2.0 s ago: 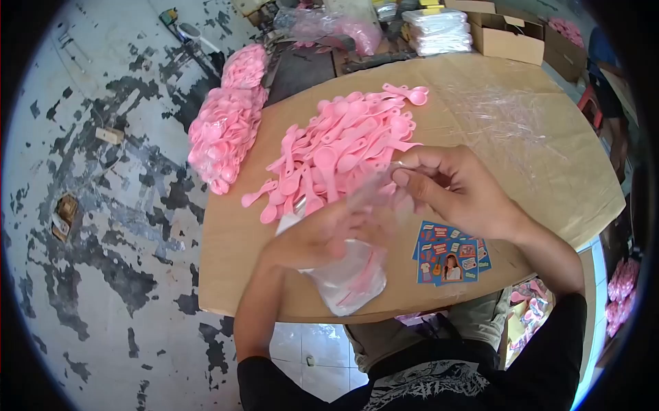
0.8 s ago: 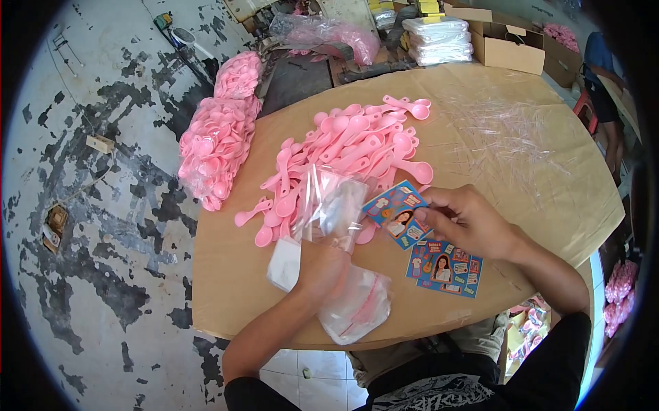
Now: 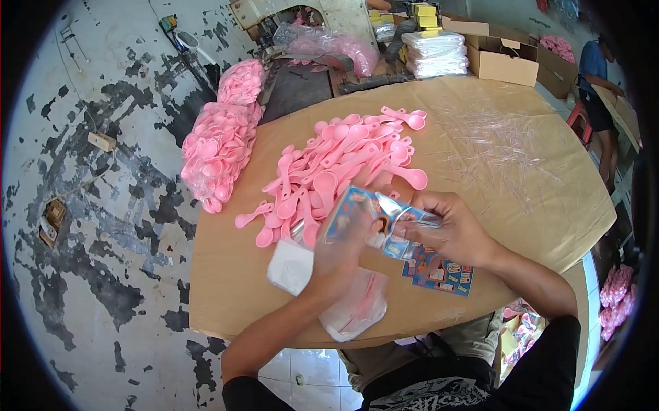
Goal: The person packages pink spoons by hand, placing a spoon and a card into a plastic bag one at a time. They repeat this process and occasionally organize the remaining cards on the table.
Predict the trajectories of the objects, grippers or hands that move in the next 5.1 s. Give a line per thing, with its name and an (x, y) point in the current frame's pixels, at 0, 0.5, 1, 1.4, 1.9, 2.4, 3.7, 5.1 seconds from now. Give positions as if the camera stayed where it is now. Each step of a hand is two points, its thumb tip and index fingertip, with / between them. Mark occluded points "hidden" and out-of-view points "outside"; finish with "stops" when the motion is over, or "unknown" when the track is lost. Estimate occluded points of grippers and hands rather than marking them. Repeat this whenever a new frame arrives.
clear plastic bag: (358, 219) (359, 235) (324, 203) (330, 200) (411, 152) (385, 218) (422, 258) (414, 234)
blue picture card with yellow back: (375, 222) (332, 239) (290, 204) (296, 206) (382, 163) (397, 253) (421, 289) (417, 244)
pink plastic spoon: (406, 174) (406, 174) (411, 174) (419, 189) (435, 152) (381, 222) (415, 257) (404, 216)
left hand: (362, 205)/(369, 174) (380, 249)/(369, 207) (334, 204)/(318, 167) (332, 207)/(319, 162) (303, 185)/(307, 154) (412, 252)/(413, 214) (406, 226)/(409, 210) (392, 207)/(402, 194)
right hand: (401, 226)/(391, 222) (397, 231)/(390, 230) (418, 210)/(419, 198) (430, 189)/(421, 185) (456, 144)/(442, 142) (380, 175)/(377, 144) (426, 198)/(426, 193) (423, 204)/(411, 197)

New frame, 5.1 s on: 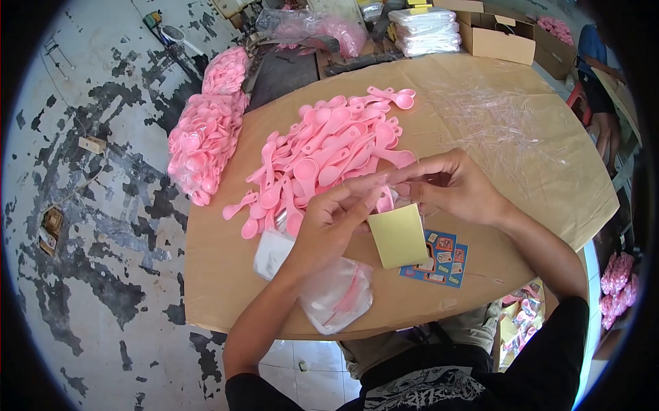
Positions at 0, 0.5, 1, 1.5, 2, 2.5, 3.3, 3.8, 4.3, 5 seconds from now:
clear plastic bag: (396, 224) (396, 230) (398, 222) (506, 336) hidden hidden hidden hidden hidden hidden
blue picture card with yellow back: (398, 236) (397, 239) (400, 234) (504, 339) hidden hidden hidden hidden hidden hidden
clear plastic bag: hidden hidden hidden (314, 291) (305, 277) (305, 192) (277, 195) (286, 208) (273, 193) (309, 193)
blue picture card with yellow back: (435, 256) (435, 256) (435, 256) (435, 256) (435, 256) (435, 256) (397, 201) (377, 225) (369, 230) (359, 203)
left hand: (372, 195)/(384, 180) (370, 203)/(385, 200) (389, 228)/(377, 213) (313, 258)/(313, 248) (293, 295)/(303, 287) (345, 220)/(361, 213) (340, 189)/(350, 181) (356, 205)/(366, 185) (367, 214)/(375, 202) (342, 202)/(354, 193)
right hand: (406, 191)/(393, 184) (423, 192)/(411, 195) (413, 200)/(402, 173) (468, 252)/(463, 223) (334, 262)/(346, 256) (377, 236)/(381, 237) (404, 229)/(401, 224) (383, 256)/(379, 249) (386, 255)/(384, 250) (373, 220)/(362, 210)

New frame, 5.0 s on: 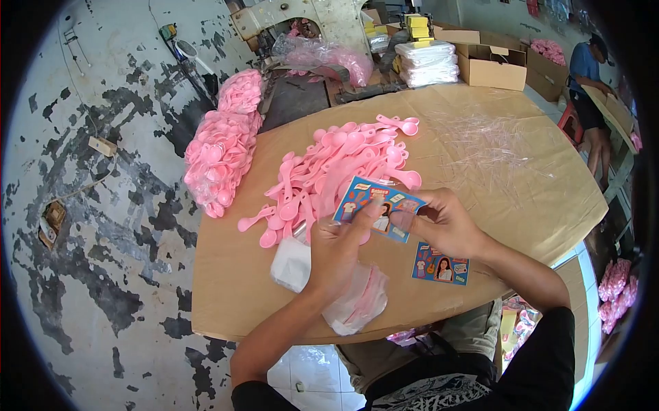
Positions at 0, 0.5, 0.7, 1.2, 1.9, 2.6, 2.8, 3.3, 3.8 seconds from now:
clear plastic bag: (345, 195) (344, 211) (347, 211) (343, 214) (373, 226) (321, 185) (319, 186) (317, 182) (346, 191)
blue picture card with yellow back: (379, 210) (369, 215) (371, 213) (363, 218) (355, 227) (288, 195) (290, 195) (287, 192) (320, 200)
pink plastic spoon: (398, 123) (398, 123) (398, 123) (398, 123) (398, 123) (398, 123) (401, 126) (424, 168) (399, 184)
left hand: (369, 205)/(376, 200) (335, 202)/(358, 182) (352, 205)/(367, 192) (325, 202)/(347, 163) (376, 233)/(359, 178) (318, 187)/(296, 167) (318, 186)/(300, 166) (299, 185)/(288, 160) (343, 195)/(327, 168)
right hand: (394, 220)/(383, 213) (386, 222)/(372, 214) (387, 222)/(371, 214) (382, 223)/(368, 214) (382, 215)/(395, 220) (399, 120)/(403, 118) (408, 132)/(409, 129) (425, 158)/(425, 163) (409, 186)/(397, 179)

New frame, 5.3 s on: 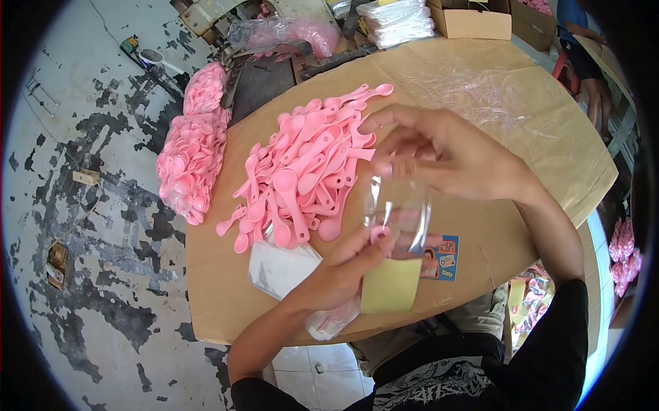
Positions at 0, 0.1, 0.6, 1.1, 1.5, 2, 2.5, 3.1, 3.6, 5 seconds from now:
clear plastic bag: (394, 241) (389, 239) (381, 257) (383, 271) (383, 245) (372, 228) (372, 233) (366, 212) (377, 235) hidden
blue picture card with yellow back: (390, 286) (387, 280) (381, 290) (380, 293) (387, 275) (377, 252) (376, 258) (368, 241) (380, 245) hidden
pink plastic spoon: (380, 240) (376, 236) (366, 257) (372, 253) (363, 245) (355, 222) (353, 227) (339, 217) (343, 228) hidden
left hand: (392, 234)/(417, 218) (385, 231)/(409, 215) (355, 215)/(367, 192) (366, 226)/(372, 207) (344, 208)/(365, 190) (342, 198)/(359, 186) (335, 193)/(352, 178) (340, 195)/(358, 178) (341, 214)/(362, 204) (283, 306)/(295, 297)
right hand: (387, 169)/(372, 136) (390, 186)/(373, 157) (378, 203)/(377, 181) (384, 201)/(389, 192) (434, 101)/(429, 103) (435, 115)/(424, 106) (442, 115)/(426, 100) (377, 198)/(364, 189) (408, 190)/(386, 203) (312, 273)/(324, 258)

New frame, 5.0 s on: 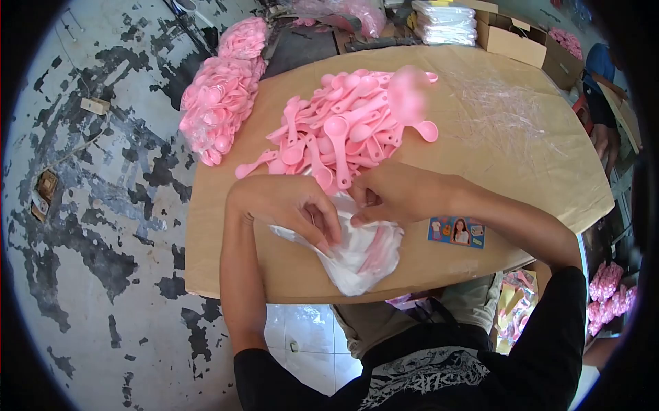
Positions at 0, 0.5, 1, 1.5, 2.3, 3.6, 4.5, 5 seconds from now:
clear plastic bag: (348, 234) (356, 171) (363, 150) (379, 148) (414, 154) (340, 124) (348, 124) (336, 140)
blue picture card with yellow back: (456, 229) (456, 229) (458, 223) (434, 171) (401, 156) (301, 127) (314, 130) (314, 145)
pink plastic spoon: (418, 126) (418, 126) (418, 126) (418, 126) (418, 126) (456, 107) (455, 117) (421, 129)
left hand: (324, 247)/(336, 241) (357, 220)/(368, 219) (391, 135)/(399, 133) (408, 143)/(416, 139) (444, 170)/(420, 122) (351, 124)/(324, 78) (358, 130)/(333, 84) (389, 138)/(356, 103)
right hand: (359, 217)/(368, 207) (396, 157)/(397, 166) (479, 224)/(479, 208) (447, 182)/(445, 184) (429, 168)/(417, 159) (451, 123)/(457, 130) (458, 125)/(441, 120) (435, 121)/(424, 107)

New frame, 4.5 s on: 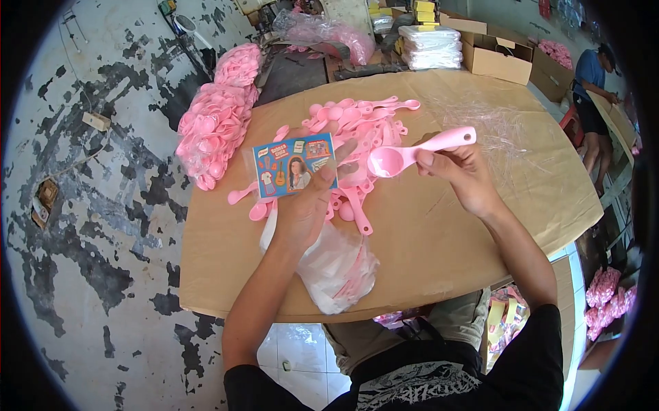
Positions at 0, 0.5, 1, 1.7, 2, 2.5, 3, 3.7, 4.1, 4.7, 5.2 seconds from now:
clear plastic bag: (321, 162) (312, 176) (333, 170) (432, 166) (398, 151) (412, 191) (417, 212) (417, 236) (412, 225) (410, 226) (410, 215)
blue picture card with yellow back: (295, 164) (292, 179) (307, 179) (422, 193) (395, 180) (409, 225) (418, 231) (414, 255) (411, 246) (409, 245) (407, 243)
pink plastic spoon: (420, 151) (381, 167) (394, 160) (454, 133) (398, 139) (409, 196) (414, 199) (417, 219) (411, 210) (409, 208) (410, 204)
left hand: (329, 168)/(309, 124) (359, 173)/(331, 141) (367, 185)/(343, 142) (397, 233)/(385, 155) (423, 203)/(408, 149) (426, 226)/(433, 188) (399, 175)/(404, 166) (410, 199)/(409, 172) (400, 190)/(399, 168) (399, 191)/(399, 169) (396, 186)/(399, 156)
right hand: (422, 159)/(408, 154) (393, 160)/(387, 146) (409, 159)/(407, 162) (454, 98)/(455, 114) (422, 110)/(430, 115) (415, 143)/(403, 128) (424, 159)/(418, 145) (418, 173)/(422, 164) (416, 167)/(412, 154) (412, 176)/(420, 166) (444, 129)/(445, 120)

